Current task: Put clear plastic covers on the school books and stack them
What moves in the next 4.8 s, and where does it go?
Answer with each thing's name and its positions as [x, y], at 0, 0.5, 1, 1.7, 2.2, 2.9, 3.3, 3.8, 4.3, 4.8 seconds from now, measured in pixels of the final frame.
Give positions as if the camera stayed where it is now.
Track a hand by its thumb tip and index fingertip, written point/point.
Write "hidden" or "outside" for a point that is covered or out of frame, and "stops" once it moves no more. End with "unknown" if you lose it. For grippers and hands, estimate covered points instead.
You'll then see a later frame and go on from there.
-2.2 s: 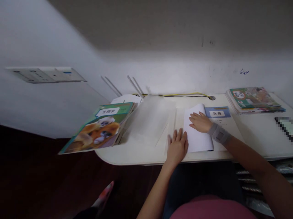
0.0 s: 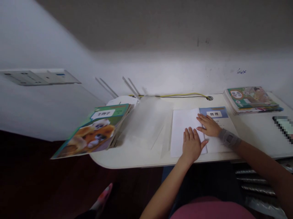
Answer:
blue physics textbook: [203, 131] [202, 131] [203, 131] [200, 130] [211, 130] [212, 129] [212, 129] [200, 133] stops
clear plastic book cover: [179, 131] [177, 132] [173, 132] [172, 129] [222, 128] [219, 129] [215, 129] [200, 130] stops
left hand: [207, 141]/[195, 130] [204, 141]/[192, 130] [170, 135]/[168, 128] [157, 118]/[171, 116] [225, 126]/[215, 111] [223, 112]/[216, 104] [202, 111]/[197, 108] [180, 114]/[178, 119] [178, 114]/[178, 114] [199, 120]/[193, 116]
right hand: [198, 128]/[196, 118] [197, 130]/[197, 118] [196, 146]/[198, 130] [193, 162]/[192, 135] [239, 122]/[224, 116] [248, 123]/[229, 116] [237, 138]/[236, 126] [217, 114]/[213, 109] [217, 113]/[217, 113] [218, 113]/[216, 110]

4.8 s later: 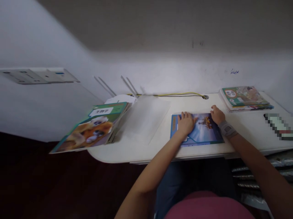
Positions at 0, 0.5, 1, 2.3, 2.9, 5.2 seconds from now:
blue physics textbook: [196, 129] [195, 130] [196, 131] [196, 129] [196, 130] [234, 91]
clear plastic book cover: [196, 128] [195, 129] [196, 130] [196, 129] [196, 130] [234, 91]
left hand: [193, 118]/[188, 114] [193, 122]/[189, 115] [182, 122]/[176, 115] [174, 114]/[173, 114] [187, 115]/[187, 116] [216, 94]/[215, 93]
right hand: [212, 112]/[211, 109] [189, 124]/[188, 115] [205, 122]/[205, 113] [207, 109]/[212, 113] [197, 121]/[195, 116] [207, 115]/[206, 112]

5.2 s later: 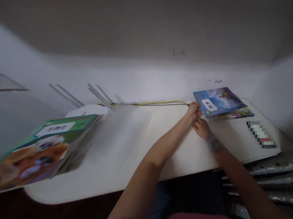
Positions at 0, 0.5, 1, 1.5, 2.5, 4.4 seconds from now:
blue physics textbook: [219, 101] [227, 103] [229, 105] stops
clear plastic book cover: [219, 101] [227, 103] [229, 105] stops
green biology textbook with monkeys: [39, 151] [39, 151] [39, 151] [39, 151] [39, 151] [50, 150]
clear plastic book cover: [114, 137] [114, 137] [114, 137] [120, 136] [178, 111] [155, 147]
left hand: [202, 104]/[201, 104] [215, 99]/[215, 101] [191, 120]/[195, 118] [126, 150]/[126, 151] [162, 144]/[169, 129] [9, 167]/outside
right hand: [194, 125]/[193, 122] [193, 126]/[191, 120] [194, 125]/[193, 121] [195, 126]/[194, 121] [189, 139]/[192, 126] [200, 152]/[197, 143]

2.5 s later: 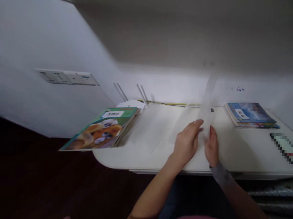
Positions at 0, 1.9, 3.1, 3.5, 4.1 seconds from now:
green biology textbook with monkeys: [102, 128] [107, 129] [216, 130] [216, 132] [213, 137]
clear plastic book cover: [206, 109] [187, 136] stops
left hand: [196, 132]/[202, 122] [92, 133]/[76, 139] [192, 139]/[193, 134] [188, 148]/[186, 139] [197, 152]/[196, 142]
right hand: [211, 136]/[215, 125] [217, 152]/[215, 144] unknown

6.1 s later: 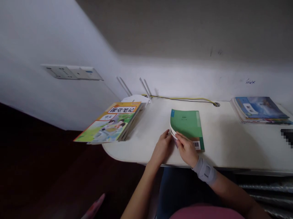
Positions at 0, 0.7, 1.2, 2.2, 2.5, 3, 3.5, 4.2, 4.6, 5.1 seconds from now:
green biology textbook with monkeys: [187, 130] [185, 130] [184, 130] [184, 130] [184, 130] [183, 131] [181, 130] [183, 131] [191, 131] [193, 131]
clear plastic book cover: [183, 134] [183, 134] [183, 134] [183, 134] [183, 134] [183, 134] [183, 134] [183, 134] [183, 134] [224, 134]
right hand: [177, 141]/[172, 134] [179, 146]/[176, 133] outside [207, 149]/[206, 137] [198, 155]/[197, 143] [185, 153]/[186, 148] [183, 149]/[182, 149] [196, 144]/[195, 147] [222, 158]/[222, 146] [223, 158]/[225, 145]

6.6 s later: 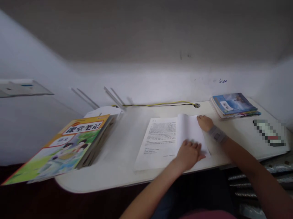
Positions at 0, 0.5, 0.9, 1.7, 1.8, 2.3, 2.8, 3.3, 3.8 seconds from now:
left hand: [205, 152]/[201, 143] [198, 124]/[198, 118] [198, 123]/[197, 113] [202, 143]/[199, 130] [203, 143]/[199, 131] [206, 145]/[200, 130] [207, 147]/[203, 127] [209, 153]/[204, 129] [182, 141]/[175, 129]
right hand: [200, 120]/[198, 120] [201, 120]/[198, 115] [199, 121]/[198, 115] [204, 140]/[204, 130] [206, 143]/[206, 133] [207, 143]/[206, 132] [209, 142]/[207, 131] [208, 142]/[207, 132] [206, 144]/[204, 135]

